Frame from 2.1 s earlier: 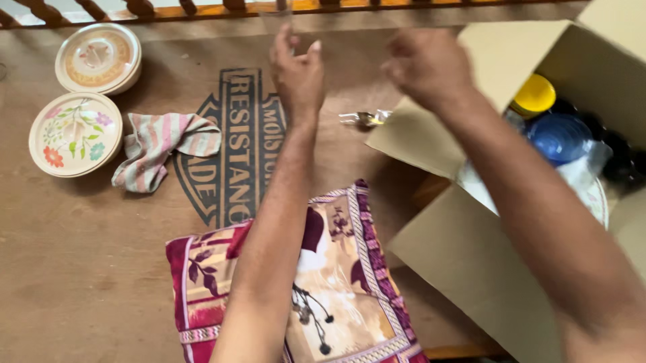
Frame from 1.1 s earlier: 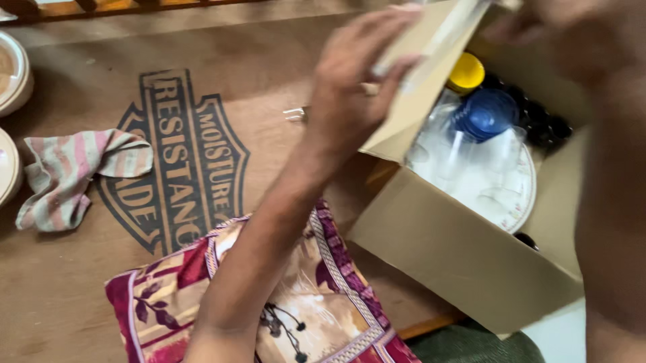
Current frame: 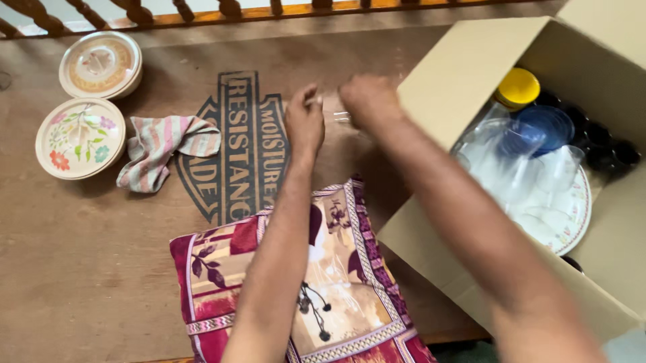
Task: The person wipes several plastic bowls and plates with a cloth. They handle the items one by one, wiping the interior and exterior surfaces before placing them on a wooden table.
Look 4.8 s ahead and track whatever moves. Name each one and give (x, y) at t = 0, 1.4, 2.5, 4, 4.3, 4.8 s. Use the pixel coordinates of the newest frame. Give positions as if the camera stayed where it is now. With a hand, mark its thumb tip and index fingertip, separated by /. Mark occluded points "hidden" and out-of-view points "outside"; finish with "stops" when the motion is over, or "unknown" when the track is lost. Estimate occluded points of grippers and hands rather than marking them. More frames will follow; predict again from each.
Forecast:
open cardboard box: (535, 171) (535, 171) (429, 161) (337, 145) (322, 153) (309, 148)
gold spoons in plastic wrapper: (343, 117) (617, 154) (353, 99) stops
left hand: (318, 99)/(313, 86) (547, 178)/(577, 151) (338, 95)/(326, 94) (236, 110)/(225, 121) (201, 99)/(196, 114) (82, 170)/(86, 175)
right hand: (360, 108)/(355, 103) (583, 175)/(581, 178) (530, 135)/(529, 119) (424, 77)/(429, 69) (398, 43)/(419, 19) (122, 124)/(129, 103)

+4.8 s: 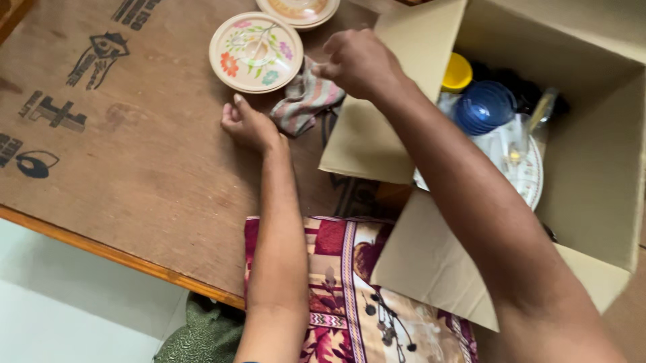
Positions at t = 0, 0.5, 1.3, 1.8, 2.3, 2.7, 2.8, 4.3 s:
floral patterned lid: (255, 52) (261, 56) (261, 22) (267, 16) outside (538, 43) (522, 54) (345, 24)
cream plastic bowl: (257, 63) (262, 65) (261, 33) (266, 27) (294, 14) (535, 59) (520, 66) hidden
pink striped cloth: (306, 101) (306, 101) (306, 101) (311, 99) (477, 26) outside outside (380, 43)
left hand: (237, 94)/(230, 100) (252, 88)/(256, 95) (235, 57)/(239, 65) (250, 63)/(249, 62) (278, 72)/(264, 28) (477, 90)/(482, 70) (481, 102)/(480, 78) (309, 89)/(328, 43)
right hand: (317, 68)/(327, 51) (311, 64)/(331, 46) (337, 94)/(336, 41) (313, 131)/(315, 113) (538, 32)/outside outside outside (331, 71)/(341, 3)

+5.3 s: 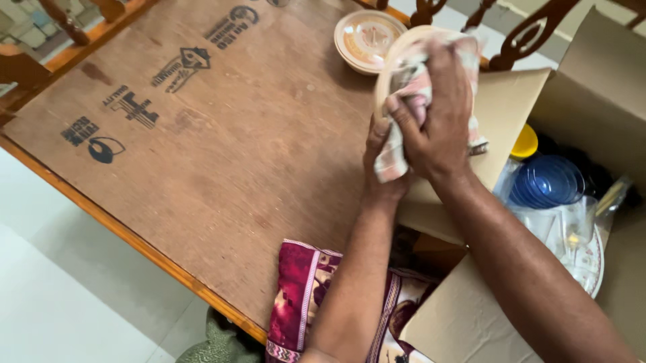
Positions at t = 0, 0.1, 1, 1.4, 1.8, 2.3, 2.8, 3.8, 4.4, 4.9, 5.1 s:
floral patterned lid: (406, 63) (391, 62) (370, 78) (381, 74) (364, 89) (345, 98) (360, 62) (360, 71) (366, 84) (372, 91) (376, 95)
cream plastic bowl: hidden hidden hidden hidden hidden hidden hidden (359, 81) (363, 91) (368, 97) (372, 100)
pink striped cloth: (424, 101) (419, 94) (391, 104) (385, 114) (394, 94) (371, 94) (385, 105) (366, 118) (422, 121) (402, 108) (397, 107)
left hand: (375, 127)/(399, 98) (369, 124)/(395, 102) (343, 131)/(366, 107) (337, 122)/(363, 92) (343, 126)/(372, 100) (313, 127)/(346, 103) (341, 106)/(371, 79) (323, 102)/(362, 79) (317, 95)/(341, 71) (334, 92)/(356, 79) (340, 92)/(362, 81)
right hand: (391, 102)/(436, 46) (385, 120)/(397, 58) (358, 123)/(366, 70) (351, 143)/(343, 96) (367, 96)/(373, 54) (361, 98)/(372, 50) (360, 117)/(358, 74) (364, 117)/(373, 82) (443, 73)/(434, 74) (392, 111)/(391, 93) (397, 112)/(379, 96)

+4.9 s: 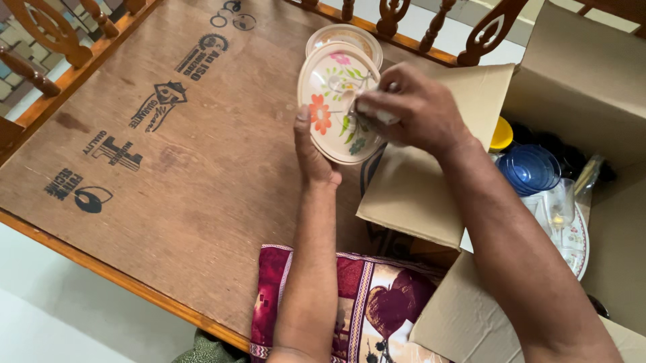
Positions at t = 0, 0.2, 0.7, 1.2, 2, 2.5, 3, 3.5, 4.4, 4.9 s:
floral patterned lid: (341, 102) (346, 105) (350, 121) (347, 114) (340, 110) (342, 96) (359, 83) (408, 58) (383, 65) (290, 124)
cream plastic bowl: (338, 109) (343, 111) (347, 126) (344, 119) (337, 115) (318, 96) (335, 85) (292, 119) (286, 117) (277, 121)
pink striped cloth: (376, 116) (369, 115) (370, 128) (373, 126) (375, 125) (371, 162) (378, 164) (401, 149) (410, 147) (385, 94)
left hand: (301, 111)/(323, 89) (307, 109)/(330, 90) (298, 100)/(335, 89) (309, 102)/(334, 92) (301, 103)/(327, 86) (332, 113)/(310, 90) (365, 111)/(307, 74) (258, 130)/(269, 114) (282, 137)/(263, 133) (284, 119)/(299, 94)
right hand: (366, 120)/(361, 102) (370, 120)/(349, 108) (364, 117)/(359, 106) (356, 127)/(352, 107) (358, 117)/(357, 96) (347, 140)/(355, 96) (355, 163)/(350, 97) (426, 83)/(397, 70) (436, 79)/(415, 77) (413, 51)/(402, 47)

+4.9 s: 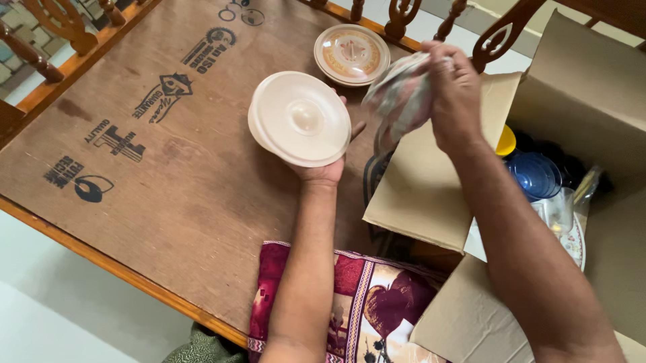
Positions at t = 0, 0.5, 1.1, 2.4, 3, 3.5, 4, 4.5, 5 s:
floral patterned lid: (302, 118) (352, 118) (328, 107) (352, 111) (379, 116) (343, 93) (409, 119) (329, 92) (364, 88)
pink striped cloth: (402, 93) (342, 123) (353, 120) (357, 107) (406, 73) (396, 71) (454, 86) (374, 82) (465, 50)
left hand: (296, 113)/(312, 89) (334, 115)/(360, 92) (315, 115)/(335, 89) (347, 133)/(334, 82) (394, 117)/(332, 80) (298, 112)/(306, 103) (335, 102)/(384, 91) (289, 125)/(300, 107) (340, 96)/(349, 79)
right hand: (434, 51)/(422, 47) (366, 95)/(371, 53) (356, 102)/(366, 67) (359, 90)/(354, 76) (391, 88)/(392, 70) (374, 76)/(369, 76) (442, 87)/(429, 79) (361, 88)/(368, 57) (485, 28)/(481, 22)

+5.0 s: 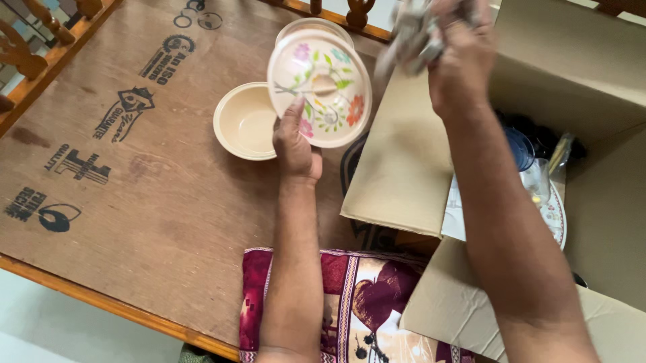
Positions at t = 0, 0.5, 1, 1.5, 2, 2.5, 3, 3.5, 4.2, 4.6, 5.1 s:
floral patterned lid: (320, 88) (339, 100) (284, 83) (294, 87) (338, 91) (335, 78) (350, 99) (320, 84) (296, 72) (338, 84) (340, 105)
pink striped cloth: (414, 38) (328, 54) (309, 88) (314, 94) (358, 40) (375, 38) (370, 35) (370, 70) (341, 92) (357, 49) (333, 90)
left hand: (296, 100)/(305, 80) (275, 115)/(307, 72) (246, 131)/(286, 78) (266, 124)/(290, 84) (311, 116)/(330, 81) (256, 115)/(297, 76) (294, 93)/(309, 91) (273, 98)/(285, 79) (260, 101)/(262, 85) (316, 113)/(333, 87) (284, 126)/(327, 104)
right hand: (430, 14)/(425, 8) (339, 71)/(343, 12) (308, 129)/(279, 90) (317, 105)/(321, 70) (346, 37)/(348, 26) (366, 49)/(362, 38) (361, 51)/(363, 28) (361, 85)/(354, 60) (337, 88)/(336, 62) (355, 57)/(361, 15) (322, 101)/(320, 33)

